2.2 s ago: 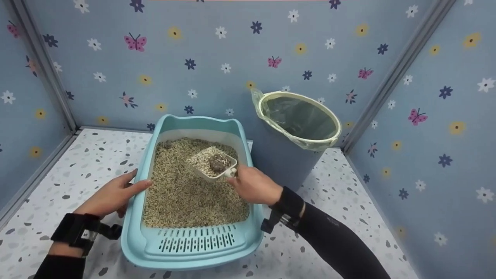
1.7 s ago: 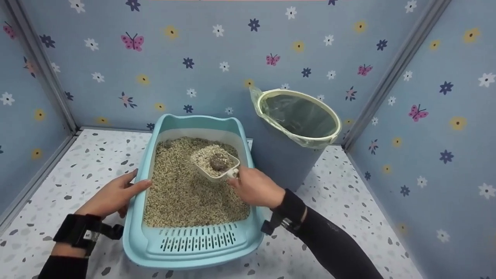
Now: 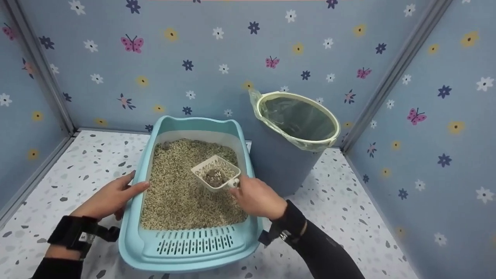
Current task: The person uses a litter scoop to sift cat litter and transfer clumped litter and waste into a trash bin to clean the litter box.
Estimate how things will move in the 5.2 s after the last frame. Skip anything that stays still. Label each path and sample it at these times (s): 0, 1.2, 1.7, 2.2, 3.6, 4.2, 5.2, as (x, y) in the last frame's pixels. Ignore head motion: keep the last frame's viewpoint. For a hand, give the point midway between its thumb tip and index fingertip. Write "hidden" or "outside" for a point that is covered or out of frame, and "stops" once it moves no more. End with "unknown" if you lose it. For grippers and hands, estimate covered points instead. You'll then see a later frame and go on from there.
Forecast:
white slotted litter scoop: (217, 174) (218, 172) (217, 160) (214, 169) (216, 177) (218, 177) (220, 172)
large brown litter clump: (215, 177) (219, 167) (218, 154) (214, 163) (214, 172) (225, 175) (226, 169)
right hand: (227, 181) (227, 179) (226, 179) (225, 178) (230, 189) (232, 192) (233, 187)

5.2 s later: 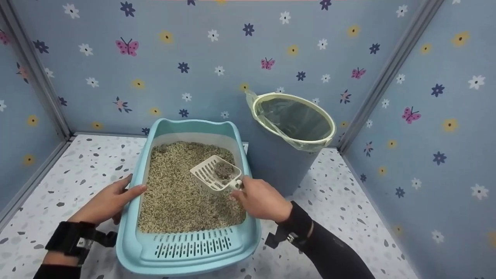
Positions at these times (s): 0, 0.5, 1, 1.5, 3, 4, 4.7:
white slotted litter scoop: (217, 174) (221, 152) (249, 115) (283, 103) (285, 114) (228, 154) (226, 175)
large brown litter clump: (223, 170) (228, 149) (255, 112) (288, 102) hidden hidden hidden
right hand: (231, 188) (242, 166) (269, 130) (294, 120) (308, 121) (248, 154) (219, 144)

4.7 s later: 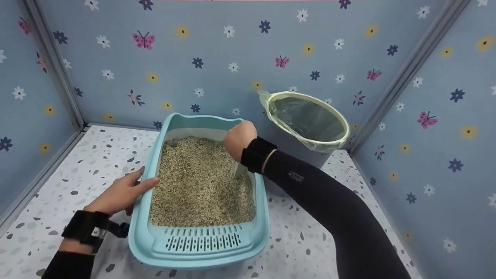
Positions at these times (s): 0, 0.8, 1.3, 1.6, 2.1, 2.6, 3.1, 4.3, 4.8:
white slotted litter scoop: (237, 172) (237, 158) (226, 157) (218, 155) (214, 153) (205, 149) (200, 149) (191, 151) (185, 152)
right hand: (232, 141) (232, 133) (229, 136) (227, 136) (222, 137) (213, 139) (210, 140) (204, 146) (197, 145)

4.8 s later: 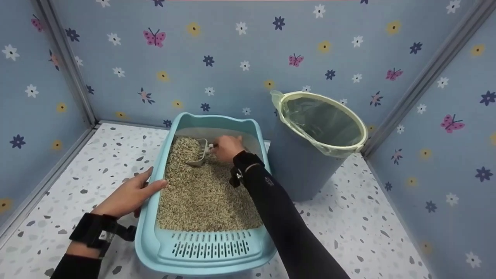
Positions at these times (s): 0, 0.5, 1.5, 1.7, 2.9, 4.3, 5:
white slotted litter scoop: (195, 152) (191, 150) (189, 147) (190, 145) (193, 139) (220, 147) (222, 158)
right hand: (206, 145) (206, 146) (207, 145) (207, 144) (209, 143) (228, 160) (231, 170)

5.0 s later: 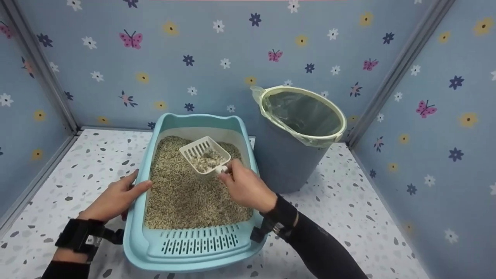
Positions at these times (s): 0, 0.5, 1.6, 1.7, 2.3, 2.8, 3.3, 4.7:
white slotted litter scoop: (206, 156) (209, 155) (208, 161) (209, 161) (208, 164) (207, 163) (212, 162) (293, 106)
right hand: (216, 167) (219, 170) (221, 175) (221, 175) (220, 177) (220, 179) (228, 174) (302, 117)

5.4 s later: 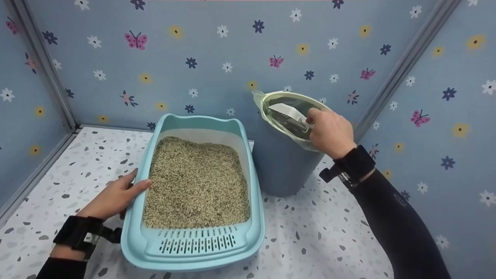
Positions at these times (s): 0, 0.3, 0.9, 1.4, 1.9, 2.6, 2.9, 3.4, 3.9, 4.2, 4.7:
white slotted litter scoop: (289, 115) (295, 109) (258, 118) (230, 151) (215, 168) (196, 165) (196, 171) (199, 169) stops
left hand: (143, 168) (142, 169) (142, 168) (141, 168) (143, 168) (142, 168) (141, 169) (142, 168) (142, 169) (139, 170) (133, 170)
right hand: (310, 125) (310, 120) (278, 131) (243, 153) (225, 172) (207, 171) (207, 181) (209, 183) (243, 157) (252, 172) (250, 182)

